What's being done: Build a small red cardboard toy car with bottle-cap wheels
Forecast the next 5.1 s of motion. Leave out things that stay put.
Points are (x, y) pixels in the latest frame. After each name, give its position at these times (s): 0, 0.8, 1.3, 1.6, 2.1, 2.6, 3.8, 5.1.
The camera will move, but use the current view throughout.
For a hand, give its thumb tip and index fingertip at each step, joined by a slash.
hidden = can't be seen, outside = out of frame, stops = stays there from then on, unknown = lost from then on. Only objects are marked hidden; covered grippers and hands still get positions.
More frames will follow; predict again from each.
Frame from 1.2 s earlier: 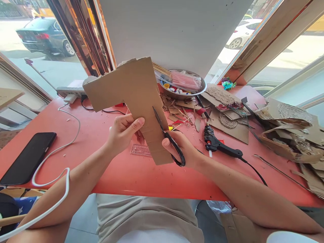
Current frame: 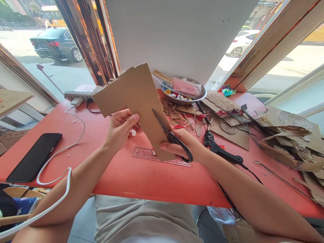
L-shaped cardboard sheet: (139, 100) (126, 95) (139, 123) (135, 111) (144, 113) (148, 117) stops
black-handled scissors: (171, 137) (191, 118) (200, 106) (195, 109) (171, 132) (172, 133) (171, 135) (170, 137)
left hand: (148, 115)/(136, 124) (138, 111)/(130, 117) unknown
right hand: (152, 149)/(169, 149) (165, 123)/(175, 127) (181, 113)/(187, 115) (189, 103)/(182, 120) (169, 133)/(167, 143) (168, 133)/(166, 142) (157, 133)/(172, 143) (159, 135)/(169, 144)

